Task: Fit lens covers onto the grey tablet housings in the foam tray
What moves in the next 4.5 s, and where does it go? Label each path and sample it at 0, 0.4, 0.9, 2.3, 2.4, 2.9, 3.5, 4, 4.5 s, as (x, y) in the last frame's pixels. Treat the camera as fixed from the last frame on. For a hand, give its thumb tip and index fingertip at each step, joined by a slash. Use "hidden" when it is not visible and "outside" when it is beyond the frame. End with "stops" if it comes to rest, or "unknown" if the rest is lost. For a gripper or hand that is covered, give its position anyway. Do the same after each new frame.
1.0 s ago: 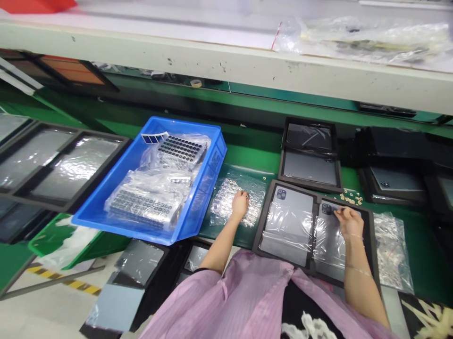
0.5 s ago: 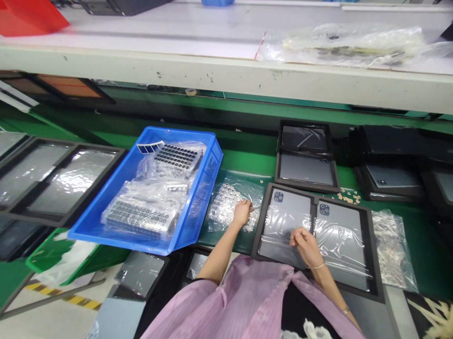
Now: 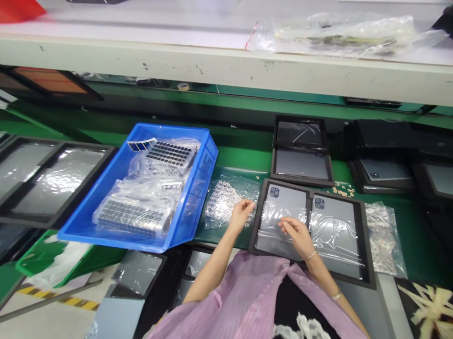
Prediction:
small round black lens cover: (253, 202) (282, 218) (282, 220) (273, 190) stops
beige ring-shaped backing paper: hidden hidden hidden (262, 215) (262, 216) (263, 215) (257, 199) (259, 181) hidden
left hand: (255, 203)/(255, 207) (283, 220)/(280, 220) (282, 224)/(283, 224) (260, 218)/(264, 220) (261, 218)/(265, 220) (261, 218)/(265, 220) (255, 203)/(259, 204) (259, 180)/(257, 180) (243, 199)/(240, 197)
right hand: (283, 224)/(280, 221) (284, 221)/(280, 220) (286, 224)/(280, 223) (276, 191)/(272, 192) (276, 191)/(272, 192) (276, 190)/(273, 191) (286, 193)/(274, 189) (283, 195)/(273, 190) (279, 200)/(278, 203)

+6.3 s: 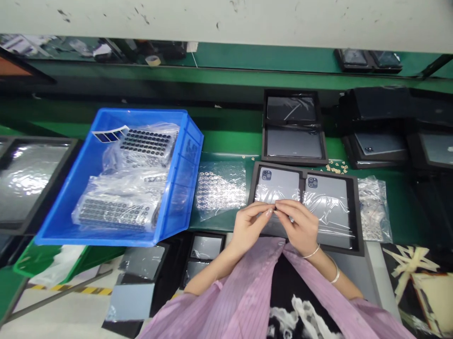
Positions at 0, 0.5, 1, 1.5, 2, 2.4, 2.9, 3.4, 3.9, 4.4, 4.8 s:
small round black lens cover: (274, 207) (285, 211) (292, 220) (294, 223) (293, 223) (293, 225) (291, 224) (290, 220) (287, 221) (289, 215) (282, 215)
left hand: (272, 212)/(278, 209) (275, 222)/(283, 218) (285, 228)/(291, 223) (286, 233)/(298, 230) (286, 234)/(298, 234) (287, 233)/(299, 234) (290, 235)/(298, 239) (286, 232)/(296, 229) (287, 226)/(294, 232) (285, 228)/(294, 223) (281, 226)/(288, 226)
right hand: (278, 213)/(272, 206) (287, 213)/(282, 205) (294, 221)/(294, 218) (292, 223)/(295, 220) (292, 226)/(296, 223) (298, 229)/(297, 223) (289, 227)/(294, 228) (289, 225)/(293, 220) (288, 223)/(291, 223) (286, 218)/(293, 220) (288, 214)/(284, 215)

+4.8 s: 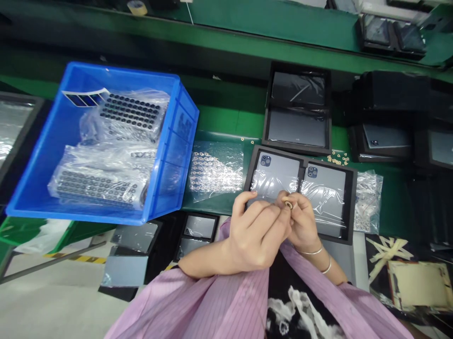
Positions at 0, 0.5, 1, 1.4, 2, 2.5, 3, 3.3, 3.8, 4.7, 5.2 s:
small round black lens cover: (289, 205) (289, 205) (301, 203) (317, 169) (308, 166) (310, 164) (308, 167) (309, 167) stops
beige ring-shaped backing paper: hidden hidden (294, 202) (302, 195) (313, 201) (314, 200) (318, 189) (345, 147) (367, 163) hidden hidden
small clear sheet of lens covers: hidden hidden hidden hidden hidden hidden hidden hidden (370, 206) (348, 196) (345, 203)
left hand: (282, 216)/(289, 216) (284, 209)/(286, 212) (287, 204)/(292, 207) (298, 197)/(301, 199) (306, 203)/(311, 204) (308, 202)/(313, 203) (312, 188)/(317, 190) (341, 149)/(339, 152) (365, 172)/(364, 170) (340, 204)/(341, 192) (335, 202)/(333, 195)
right hand: (291, 204)/(286, 204) (293, 208)/(291, 201) (301, 207)/(299, 202) (321, 171)/(316, 171) (311, 172)/(307, 165) (314, 169)/(307, 165) (312, 171)/(305, 169) (357, 191)/(344, 179) (370, 204)/(361, 204) (370, 193)/(347, 190) (359, 201)/(341, 200)

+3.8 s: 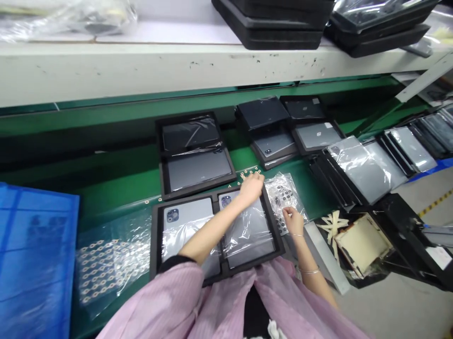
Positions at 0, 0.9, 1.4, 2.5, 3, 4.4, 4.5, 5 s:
small clear sheet of lens covers: (287, 209) (257, 216) (253, 226) (255, 223) (254, 223) hidden hidden hidden
tiny lens cover with adhesive backing: hidden hidden hidden hidden hidden (219, 257) (220, 255) (234, 208)
left hand: (263, 186)/(264, 183) (249, 229)/(250, 215) (245, 229)/(246, 220) (247, 231)/(245, 231) (246, 229)/(246, 232) (220, 257)/(226, 258) (219, 255)/(224, 259) (213, 253)/(214, 259)
right hand: (284, 208)/(282, 210) (269, 205)/(259, 207) (253, 224)/(249, 225) (266, 217)/(263, 211) (263, 219)/(259, 222) (227, 260)/(220, 264) (229, 258)/(219, 261) (233, 210)/(234, 212)

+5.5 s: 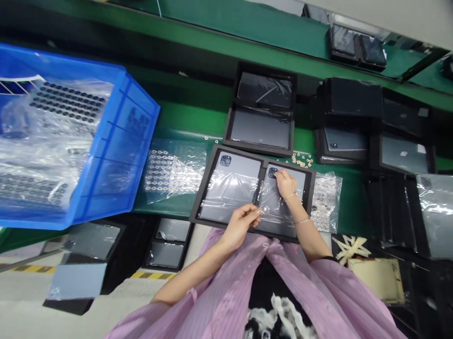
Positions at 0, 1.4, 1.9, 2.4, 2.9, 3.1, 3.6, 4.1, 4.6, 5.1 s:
tiny lens cover with adhesive backing: (275, 174) (256, 215) (257, 214) (273, 174) stops
left hand: (263, 211)/(259, 218) (256, 216)/(253, 223) (258, 211)/(256, 221) (251, 207)/(250, 215) (244, 204)/(245, 206) (242, 201)/(242, 204) (237, 202)/(237, 205) (234, 203)/(234, 205) stops
right hand: (276, 174)/(274, 175) (260, 222)/(252, 221) (259, 215)/(256, 217) (273, 172)/(274, 177) (271, 180)/(271, 176) stops

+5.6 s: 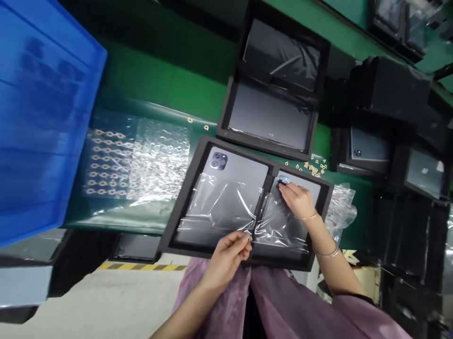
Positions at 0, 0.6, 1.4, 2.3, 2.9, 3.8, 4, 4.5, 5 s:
left hand: (252, 238)/(249, 242) (254, 233)/(255, 242) (256, 232)/(257, 242) (256, 232)/(257, 241) (255, 229)/(255, 238) (203, 234)/(209, 238) (192, 223)/(200, 225) (189, 218)/(198, 217) (184, 211)/(191, 207)
right hand: (281, 189)/(279, 187) (283, 190)/(279, 187) (279, 197)/(276, 191) (285, 193)/(282, 187) (283, 204)/(282, 204) (218, 236)/(206, 236) (207, 215)/(201, 218) (225, 167)/(223, 167) (230, 176)/(222, 166)

